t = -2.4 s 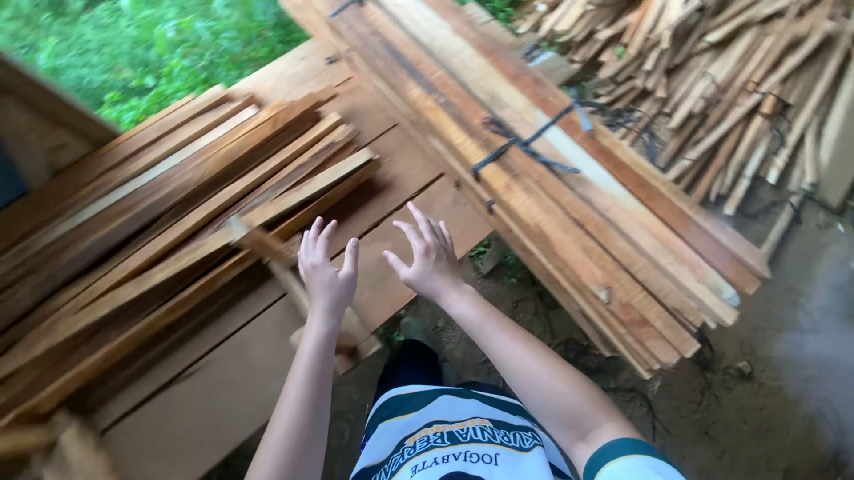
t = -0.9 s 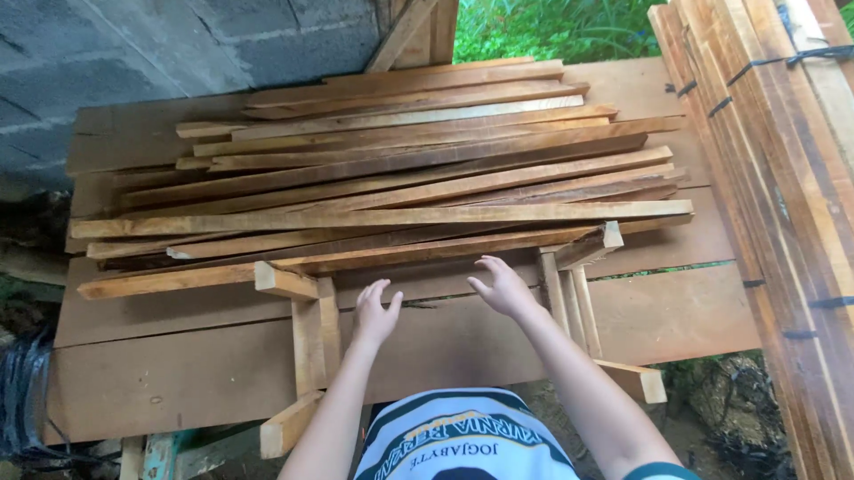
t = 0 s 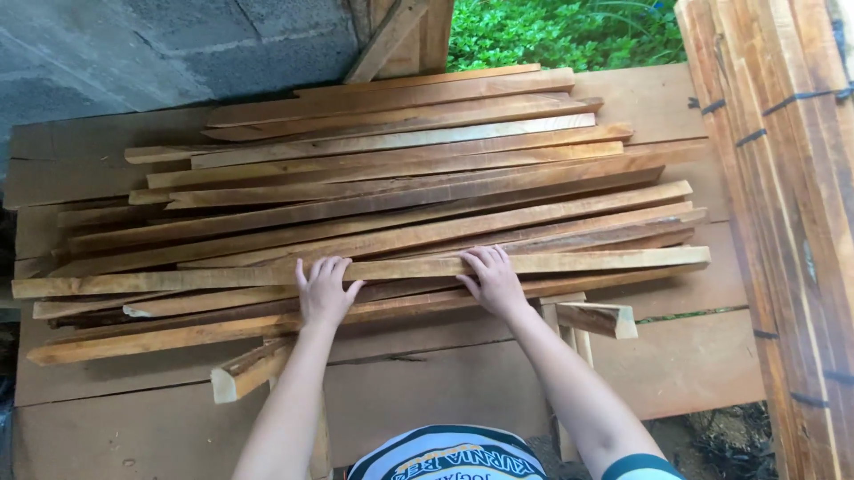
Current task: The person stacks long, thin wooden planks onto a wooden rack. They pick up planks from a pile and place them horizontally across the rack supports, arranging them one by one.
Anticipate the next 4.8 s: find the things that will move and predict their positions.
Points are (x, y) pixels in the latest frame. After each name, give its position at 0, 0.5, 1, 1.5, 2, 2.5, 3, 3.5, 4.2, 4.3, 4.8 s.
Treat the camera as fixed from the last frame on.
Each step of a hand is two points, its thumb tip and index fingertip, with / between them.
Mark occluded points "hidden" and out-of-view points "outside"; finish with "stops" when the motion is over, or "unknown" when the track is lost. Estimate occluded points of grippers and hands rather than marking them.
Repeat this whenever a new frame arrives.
long thin tapered brown plank: hidden hidden (400, 188) (384, 195) (401, 204) (413, 283) (422, 375) (419, 348) (435, 381) (436, 396) (439, 412)
long orange-brown plank: (387, 197) (390, 183) (393, 219) stops
left hand: (361, 286)/(348, 262) (359, 228)/(336, 199) (351, 249)/(347, 241) (352, 218)/(331, 199) (347, 227)/(338, 211) (378, 296)/(349, 292) (393, 382)/(379, 380) (400, 354)/(386, 340) (400, 391)/(385, 370) (401, 405)/(386, 384) (397, 421)/(385, 400)
right hand: (458, 278)/(460, 254) (447, 209)/(454, 179) (455, 233)/(459, 223) (437, 204)/(448, 174) (448, 209)/(452, 185) (449, 286)/(483, 273) (458, 380)/(481, 360) (453, 354)/(467, 331) (455, 385)/(466, 364) (457, 398)/(467, 376) (455, 413)/(464, 393)

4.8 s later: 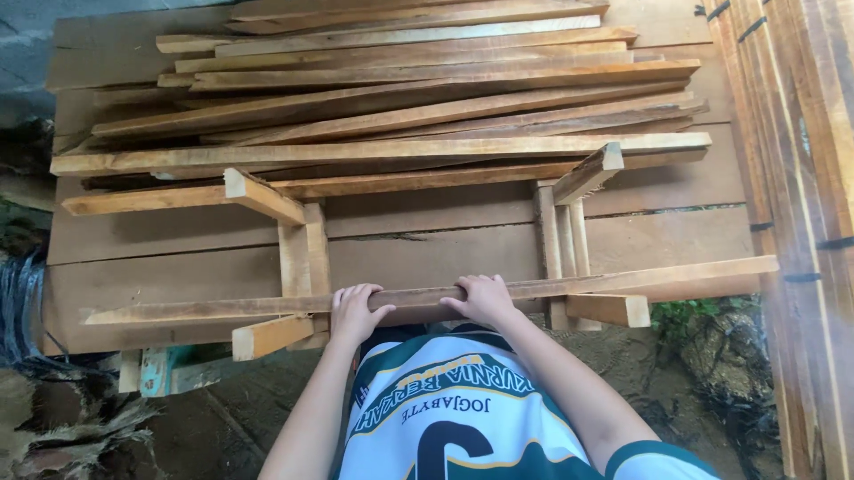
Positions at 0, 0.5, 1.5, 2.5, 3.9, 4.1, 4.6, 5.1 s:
long thin tapered brown plank: (430, 295) (428, 297) (412, 295) (413, 296) (418, 271) stops
tan plank with pointed end: (395, 68) (395, 68) (395, 68) (395, 68) (395, 68) (395, 68) (376, 73) (377, 80)
short brown plank with notched end: (411, 75) (411, 75) (411, 75) (411, 75) (397, 81) (400, 95) stops
left hand: (390, 307)/(379, 290) (390, 308)/(381, 291) (383, 309)/(374, 298) (399, 286)/(381, 298) (359, 110)/(346, 100) (361, 112)/(348, 115) (347, 112)/(332, 96) (351, 113)/(336, 96)
right hand: (445, 298)/(455, 288) (443, 304)/(467, 298) (446, 296)/(455, 289) (433, 301)/(456, 294) (442, 92)/(459, 87) (438, 96)/(460, 100) (447, 95)/(460, 77) (447, 103)/(460, 81)

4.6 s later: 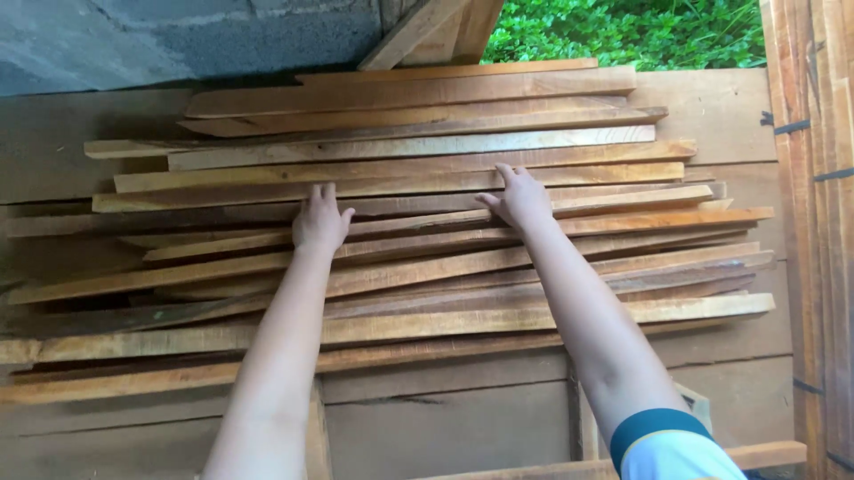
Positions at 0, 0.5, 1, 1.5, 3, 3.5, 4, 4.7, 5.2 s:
long thin tapered brown plank: (480, 473) (480, 473) (480, 473) (480, 473) (440, 472) (440, 456) (449, 448) stops
tan plank with pointed end: (394, 185) (395, 194) (395, 259) outside outside (436, 467) outside stops
left hand: (352, 214)/(331, 191) (357, 218)/(337, 194) (330, 269)/(320, 234) outside outside/(406, 450) (391, 460)/(405, 434) (404, 460)/(404, 447) outside/(405, 441) (430, 476)/(404, 438)
right hand: (481, 200)/(498, 172) (481, 208)/(499, 181) (518, 264)/(540, 232) outside/(578, 454) outside/(485, 444) (494, 469)/(480, 449) (494, 466)/(501, 450) (475, 473)/(495, 448) (471, 471)/(493, 444)

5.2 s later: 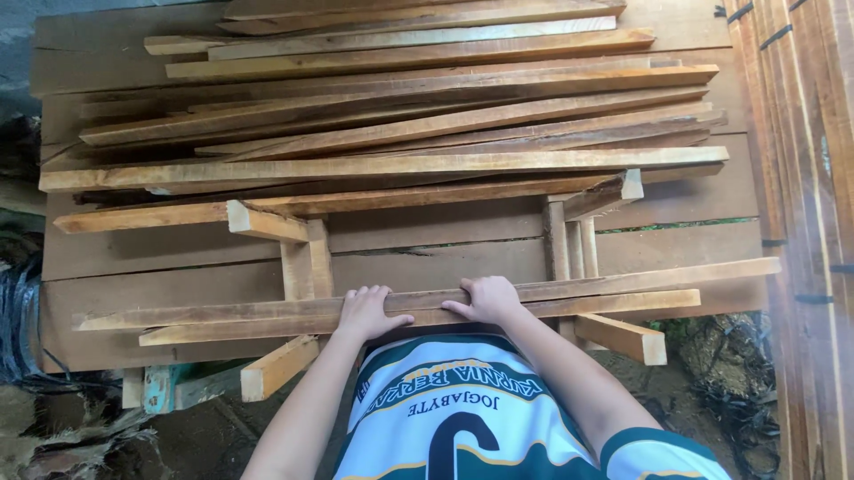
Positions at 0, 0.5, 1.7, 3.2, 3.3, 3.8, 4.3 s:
long thin tapered brown plank: (430, 299) (428, 298) hidden (425, 276) stops
golden plank with square end: (411, 55) (411, 55) (400, 75) (424, 241) (427, 242) (427, 269) (426, 278)
left hand: (410, 319)/(389, 298) (412, 315)/(388, 302) (352, 101)/(344, 82) (370, 261)/(367, 241) (373, 258)/(373, 238) (396, 282)/(383, 264) (406, 326)/(403, 296)
right hand: (445, 306)/(468, 297) (451, 277)/(466, 279) (470, 84)/(470, 65) (479, 249)/(481, 235) (474, 246)/(479, 232) (453, 263)/(462, 259) (445, 277)/(458, 269)

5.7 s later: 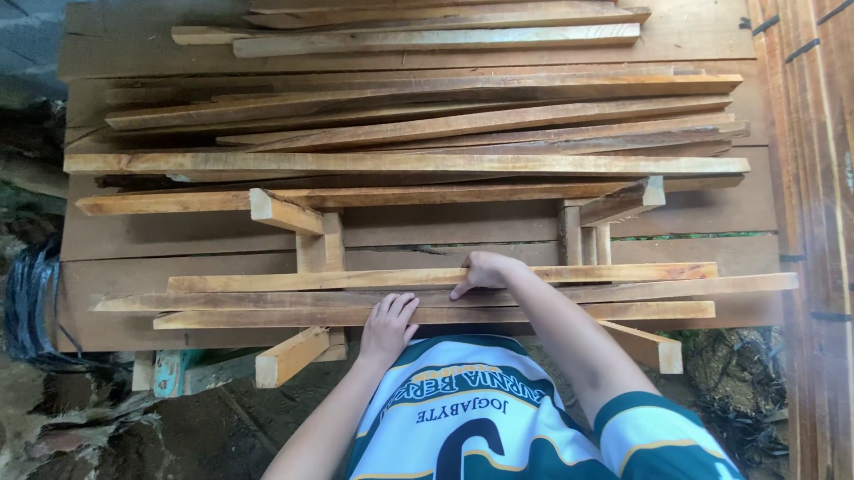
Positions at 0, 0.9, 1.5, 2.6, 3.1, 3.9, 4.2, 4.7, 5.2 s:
tan plank with pointed end: (435, 316) (434, 315) (432, 314) (429, 319) (433, 296) stops
golden plank with square end: (443, 277) (444, 287) (440, 296) (436, 306) (442, 317) stops
left hand: (415, 327)/(416, 303) (430, 321)/(427, 319) (416, 316)/(405, 286) (394, 310)/(406, 293) (396, 310)/(396, 297) (414, 308)/(407, 286) (416, 311)/(406, 287) (418, 314)/(401, 287) (416, 327)/(400, 285)
right hand: (453, 301)/(465, 286) (447, 297)/(468, 290) (459, 304)/(458, 283) (466, 324)/(454, 296) (465, 301)/(468, 290) (461, 305)/(460, 288) (460, 304)/(461, 285) (459, 301)/(464, 283) (445, 306)/(469, 292)

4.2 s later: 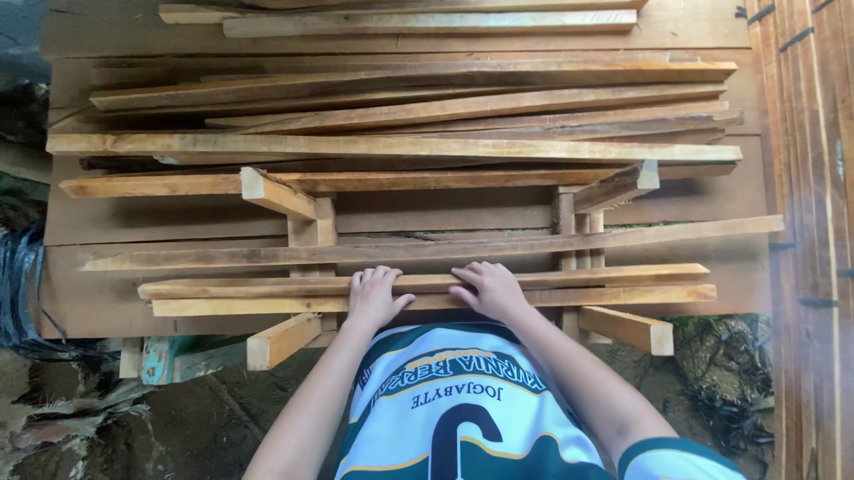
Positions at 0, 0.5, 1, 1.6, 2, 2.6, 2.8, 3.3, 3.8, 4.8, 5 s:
left hand: (408, 299)/(398, 274) (410, 301)/(393, 274) (408, 314)/(392, 271) (406, 311)/(393, 271) (411, 307)/(392, 273) (409, 311)/(387, 280) (405, 310)/(383, 277) (405, 307)/(381, 273) (403, 311)/(381, 270) (397, 315)/(389, 277) (398, 285)/(390, 264)
right hand: (453, 291)/(454, 272) (452, 288)/(457, 270) (438, 293)/(462, 280) (434, 292)/(463, 280) (434, 292)/(464, 282) (431, 293)/(459, 283) (429, 289)/(456, 281) (434, 288)/(458, 278) (445, 303)/(465, 280) (459, 314)/(455, 273) (454, 275)/(462, 246)

